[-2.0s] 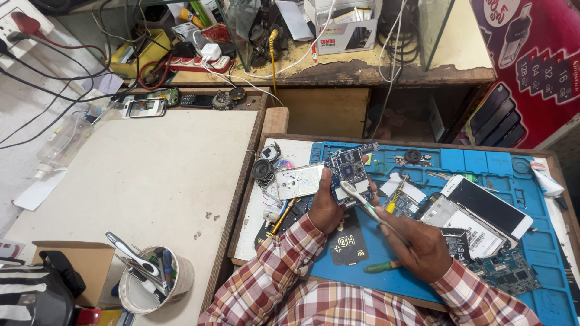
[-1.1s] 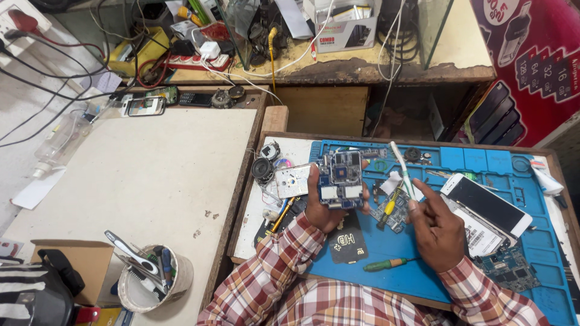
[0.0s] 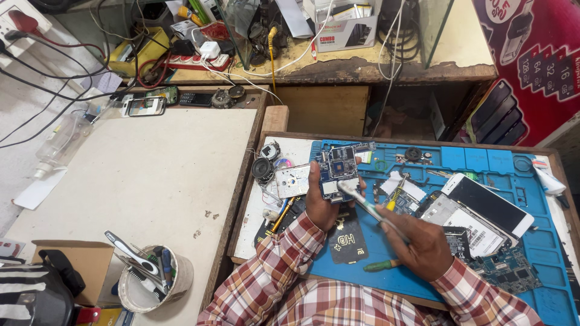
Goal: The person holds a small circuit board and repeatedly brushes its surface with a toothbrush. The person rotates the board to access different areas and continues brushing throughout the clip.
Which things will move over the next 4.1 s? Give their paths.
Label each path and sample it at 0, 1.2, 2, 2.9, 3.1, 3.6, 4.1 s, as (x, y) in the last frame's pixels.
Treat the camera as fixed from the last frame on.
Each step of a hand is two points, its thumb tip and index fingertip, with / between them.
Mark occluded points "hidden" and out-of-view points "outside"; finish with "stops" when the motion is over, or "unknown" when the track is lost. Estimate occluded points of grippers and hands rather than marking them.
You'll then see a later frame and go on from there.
blue circuit board: (340, 170) (343, 166) (346, 166) (334, 167) (336, 169) (356, 184) (379, 196)
green and white toothbrush: (372, 211) (388, 195) hidden (365, 231) (385, 188) (413, 162) (419, 166)
left hand: (310, 163)/(359, 161) (339, 182)/(342, 145) (328, 167)/(350, 154) (309, 161)/(346, 151) (308, 161)/(353, 156) (328, 166)/(373, 173) (353, 165)/(361, 156)
right hand: (387, 227)/(380, 204) (396, 217)/(393, 192) outside/(397, 313) (397, 253)/(396, 228) (391, 207)/(391, 181) (414, 190)/(407, 174) (426, 182)/(416, 194)

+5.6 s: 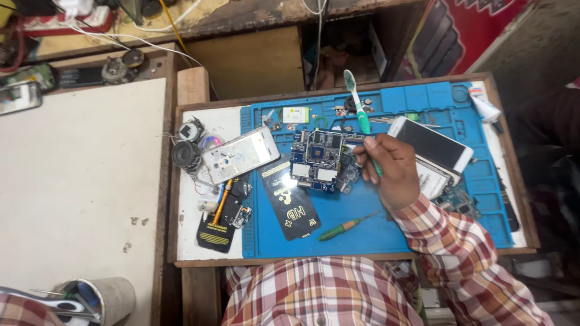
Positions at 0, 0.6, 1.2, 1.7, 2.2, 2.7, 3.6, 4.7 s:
blue circuit board: (320, 160) (325, 184) (325, 189) (321, 192) (277, 174) (294, 186) (291, 190) (279, 181)
green and white toothbrush: (363, 120) (363, 151) (359, 159) (354, 161) (340, 174) (337, 179) (342, 177) (312, 208)
right hand: (370, 142)/(358, 155) (373, 170)/(363, 179) (373, 170)/(359, 181) (366, 174)/(354, 184) (348, 196)/(344, 169) (347, 200)/(339, 177) (352, 193)/(346, 170) (333, 222)/(318, 201)

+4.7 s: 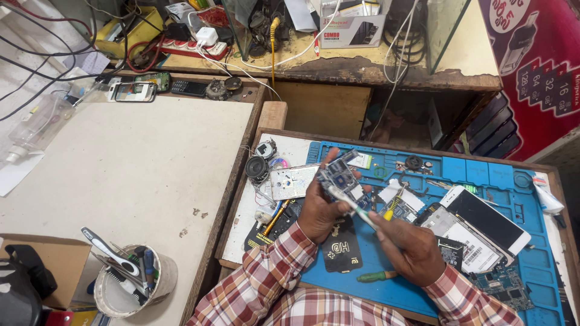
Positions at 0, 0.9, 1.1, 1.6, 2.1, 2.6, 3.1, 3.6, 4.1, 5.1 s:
blue circuit board: (342, 180) (353, 194) (338, 183) (337, 182) (354, 198) (328, 177) (332, 179) (337, 182) (350, 186) (347, 186)
green and white toothbrush: (364, 216) (371, 210) (361, 217) (366, 216) (374, 210) (360, 213) (360, 210) (369, 206) (384, 197) (387, 195)
left hand: (346, 205)/(339, 154) (343, 213)/(353, 160) (336, 207)/(336, 154) (351, 215)/(334, 155) (361, 232)/(358, 166) (298, 166)/(332, 145) (307, 169)/(338, 150) (313, 174)/(337, 149) (344, 196)/(350, 157) (330, 194)/(347, 154)
right hand: (382, 235)/(373, 210) (385, 231)/(379, 206) (378, 237)/(370, 212) (381, 235)/(374, 211) (385, 233)/(381, 210) (374, 236)/(367, 211) (377, 233)/(371, 208) (379, 227)/(376, 203) (389, 218)/(390, 191) (395, 215)/(396, 190)

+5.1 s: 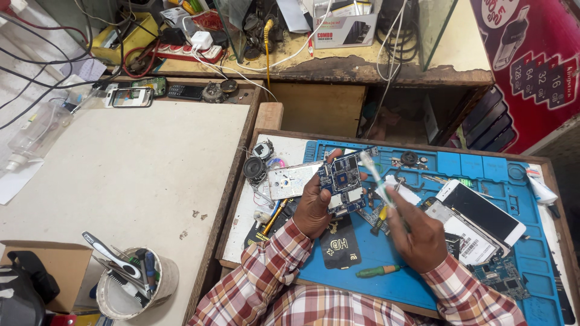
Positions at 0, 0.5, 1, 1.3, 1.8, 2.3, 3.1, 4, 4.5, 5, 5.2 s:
blue circuit board: (343, 183) (333, 185) (329, 186) (327, 184) (330, 184) (323, 172) (345, 189) (340, 184) (342, 185) (347, 191) (348, 193)
green and white toothbrush: (382, 191) (382, 195) (380, 194) (368, 200) (369, 203) (361, 207) (361, 209) (359, 211) (372, 198) (367, 205) (369, 197)
left hand: (325, 192)/(342, 151) (299, 171)/(339, 151) (298, 165)/(339, 153) (302, 164)/(338, 152) (303, 169)/(336, 152) (307, 177)/(319, 144) (342, 224)/(347, 162) (341, 214)/(337, 157) (341, 210)/(340, 155) (346, 220)/(346, 160) (344, 220)/(347, 162)
right hand: (391, 211)/(391, 187) (389, 212)/(389, 188) (390, 212)/(389, 187) (381, 223)/(374, 199) (376, 221)/(373, 195) (373, 227)/(368, 201) (373, 227)/(369, 202) (372, 230)/(365, 206) (380, 221)/(377, 196) (375, 225)/(372, 200) (378, 220)/(376, 195)

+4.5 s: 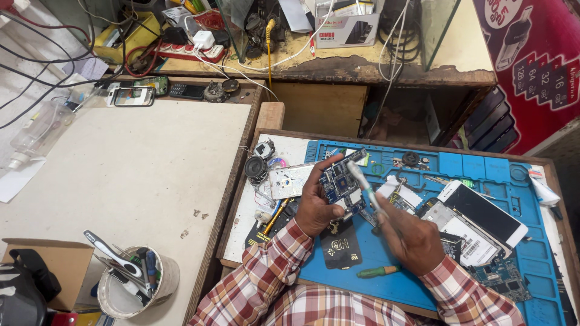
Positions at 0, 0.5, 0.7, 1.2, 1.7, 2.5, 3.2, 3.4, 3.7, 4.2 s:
blue circuit board: (342, 186) (347, 192) (349, 193) (342, 185) (328, 174) (345, 186) (337, 177) (345, 185) (348, 188) (341, 184)
green and white toothbrush: (372, 199) (367, 205) (369, 198) (358, 212) (357, 211) (371, 197) (366, 199) (378, 194) (391, 191) (386, 190)
left hand: (341, 211)/(340, 156) (346, 221)/(347, 161) (344, 221)/(348, 162) (348, 210)/(340, 158) (336, 195)/(321, 149) (344, 203)/(343, 157) (332, 191)/(330, 148) (346, 208)/(344, 155) (343, 214)/(349, 158) (329, 203)/(344, 159)
right hand: (380, 222)/(377, 197) (375, 226)/(372, 201) (378, 221)/(376, 196) (371, 234)/(364, 209) (369, 234)/(361, 208) (380, 220)/(377, 194) (377, 222)/(373, 196) (384, 214)/(383, 188) (393, 206)/(395, 181) (392, 209)/(393, 184)

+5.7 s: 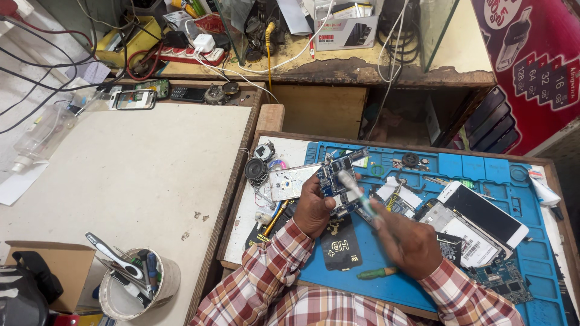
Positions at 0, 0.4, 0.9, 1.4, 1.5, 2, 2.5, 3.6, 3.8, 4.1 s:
blue circuit board: (341, 184) (344, 185) (346, 192) (345, 189) (348, 195) (348, 195) (347, 193) (327, 172) (354, 188) (336, 178)
green and white toothbrush: (367, 204) (363, 209) (380, 197) (359, 215) (369, 206) (373, 199) (368, 206) (355, 216) (366, 210) (361, 213)
left hand: (332, 200)/(346, 168) (346, 209)/(347, 164) (345, 223)/(351, 162) (346, 221)/(351, 160) (345, 224)/(354, 163) (338, 219)/(353, 162) (342, 225)/(353, 163) (329, 196)/(323, 150) (352, 217)/(351, 161) (337, 198)/(333, 153)
right hand: (378, 222)/(374, 197) (377, 227)/(370, 203) (385, 218)/(383, 190) (372, 234)/(365, 210) (378, 225)/(375, 200) (382, 223)/(377, 201) (380, 226)/(376, 201) (373, 237)/(364, 209) (379, 232)/(372, 203) (375, 231)/(369, 204)

